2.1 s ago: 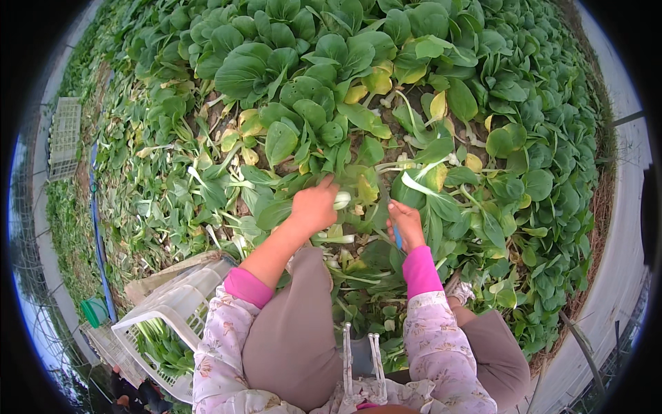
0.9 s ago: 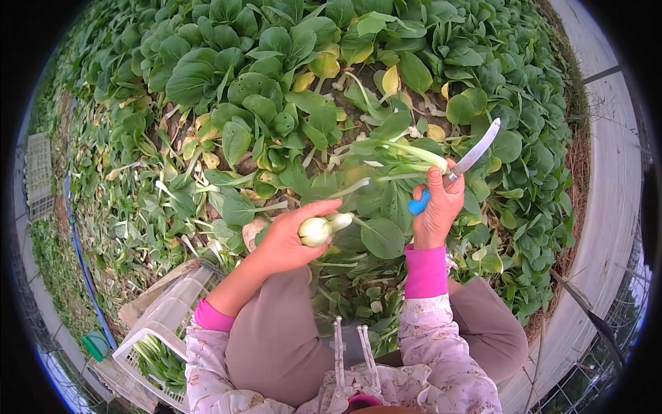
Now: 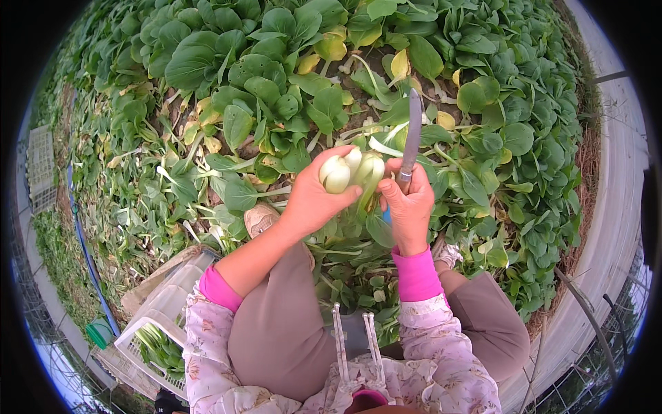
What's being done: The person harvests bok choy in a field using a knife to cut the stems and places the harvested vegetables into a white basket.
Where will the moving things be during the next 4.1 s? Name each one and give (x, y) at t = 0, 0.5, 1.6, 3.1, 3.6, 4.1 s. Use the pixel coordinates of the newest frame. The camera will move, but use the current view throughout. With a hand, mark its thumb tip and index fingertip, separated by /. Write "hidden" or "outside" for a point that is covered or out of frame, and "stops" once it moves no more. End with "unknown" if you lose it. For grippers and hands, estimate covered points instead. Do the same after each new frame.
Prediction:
knife with blue handle: (408, 160) (411, 164) (332, 141) (318, 156) (370, 133) (430, 129)
bunch of bok choy: (341, 174) (355, 178) (257, 152) (260, 155) (290, 156) (337, 177)
left hand: (363, 192)/(351, 149) (379, 200)/(374, 153) (252, 165)/(257, 135) (273, 148)/(267, 123) (283, 166)/(293, 128) (341, 197)/(351, 138)
right hand: (377, 179)/(391, 165) (376, 177)/(393, 154) (336, 147)/(336, 142) (308, 129)/(302, 132) (358, 140)/(360, 130) (396, 139)/(414, 115)

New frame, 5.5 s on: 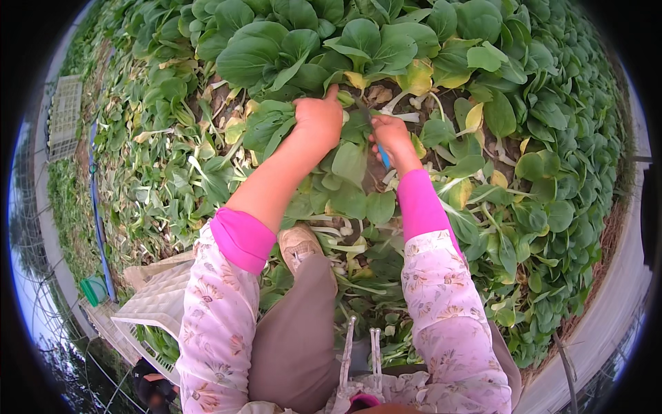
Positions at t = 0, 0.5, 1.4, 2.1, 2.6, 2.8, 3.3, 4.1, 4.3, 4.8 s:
knife with blue handle: (374, 132) (388, 140) (501, 197) (422, 163) (389, 137) (386, 126) (375, 121) (447, 135) (453, 188) (518, 316)
bunch of bok choy: (300, 129) (327, 132) (425, 223) (391, 132) (345, 100) (336, 95) (328, 90) (330, 156) (340, 242) (274, 329)
left hand: (321, 130)/(326, 107) (316, 140)/(331, 112) (419, 252)/(442, 187) (376, 137)/(398, 103) (332, 104)/(345, 84) (324, 102)/(331, 79) (322, 101)/(324, 76) (324, 161)/(331, 148) (326, 237)/(332, 230) (280, 343)/(268, 320)
right hand: (372, 120)/(368, 117) (392, 148)/(391, 143) (458, 191)/(480, 174) (422, 169)/(423, 160) (385, 110)/(383, 106) (381, 106)/(375, 103) (367, 97)/(364, 96) (440, 138)/(435, 125) (419, 220)/(436, 177) (486, 309)/(516, 284)

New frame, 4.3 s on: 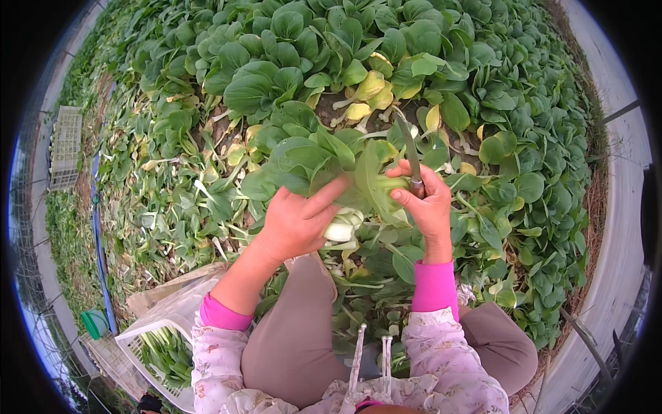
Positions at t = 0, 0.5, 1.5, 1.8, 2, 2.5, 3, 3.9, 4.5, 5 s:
knife with blue handle: (414, 166) (474, 217) (201, 321) (181, 312) (155, 354) (154, 376) (143, 379) (177, 403) (186, 381) (197, 379)
bunch of bok choy: (331, 219) (310, 235) (253, 302) (200, 326) (227, 327) (214, 345) (227, 387) (223, 373) (229, 376) (229, 376)
left hand: (320, 217)/(323, 209) (287, 299)/(277, 267) (222, 365)/(216, 312) (178, 389)/(153, 330) outside/(158, 343) outside/(153, 364) outside outside/(192, 385) (199, 377)/(174, 376) (209, 368)/(182, 365)
right hand: (391, 193)/(400, 162) (441, 211)/(460, 191) (201, 354)/(191, 277) (185, 331)/(182, 282) (175, 367)/(167, 331) (157, 376)/(155, 349) (180, 405)/(182, 390) outside/(164, 382) (192, 397)/(182, 364) (203, 394)/(192, 364)

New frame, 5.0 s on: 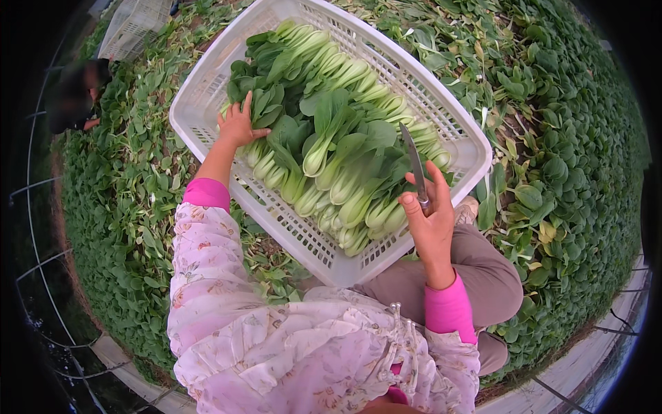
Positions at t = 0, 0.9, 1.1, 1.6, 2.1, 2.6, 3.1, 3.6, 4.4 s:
left hand: (266, 135)/(247, 93) (273, 144)/(271, 142) (274, 147)/(271, 147) (270, 144)/(267, 142) (264, 140)/(263, 137) (245, 139)/(237, 141) (253, 158)/(241, 146) (241, 154)/(234, 144) (279, 114)/(264, 104)

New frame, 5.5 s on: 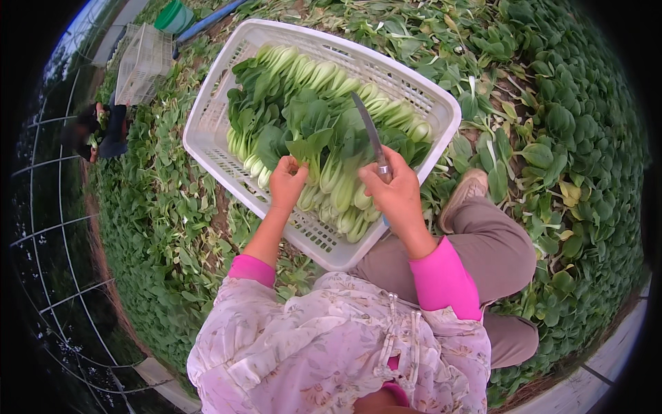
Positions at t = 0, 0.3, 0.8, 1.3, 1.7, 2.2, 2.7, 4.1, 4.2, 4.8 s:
knife with blue handle: (376, 150) (335, 150) (335, 152) (367, 134) (392, 134) (362, 156) (361, 157) (340, 146) (337, 142) (399, 130)
left hand: (305, 166)/(300, 165) (307, 167)/(302, 162) (286, 177)/(283, 176) (280, 180)/(275, 172) (347, 190)/(335, 187) (327, 187)/(321, 189) (177, 184)/(173, 198) (236, 139)/(230, 139) (236, 138)/(229, 136) (212, 122)/(211, 124)
right hand: (364, 171)/(373, 150) (319, 166)/(319, 158) (324, 161)/(320, 156) (355, 146)/(348, 140) (376, 143)/(372, 137) (348, 164)/(347, 162) (349, 167)/(348, 165) (333, 159)/(331, 157) (333, 157)/(331, 155) (378, 154)/(376, 147)

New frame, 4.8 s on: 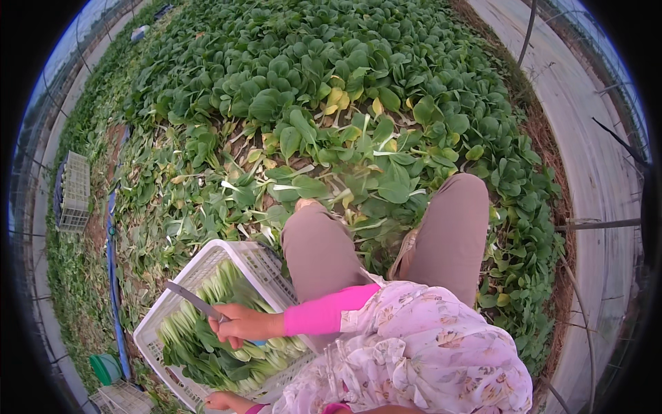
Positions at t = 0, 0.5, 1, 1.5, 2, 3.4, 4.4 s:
knife with blue handle: (210, 309) (332, 146) (343, 131) (312, 129) (304, 130) (332, 76) (333, 147)
large bok choy head: (269, 105) (269, 105) (266, 110) (269, 130) (270, 133) (305, 87) (301, 151)
left hand: (201, 395)/(203, 397) (225, 217)/(220, 199) (288, 111)/(286, 106) (273, 142)/(270, 136) (268, 149)/(266, 143) (301, 114)/(296, 111) (299, 162)/(299, 151)
right hand: (221, 329)/(219, 327) (325, 154)/(325, 153) (346, 142)/(346, 136) (317, 131)/(314, 127) (303, 129)/(301, 132) (329, 82)/(328, 83) (337, 148)/(337, 149)

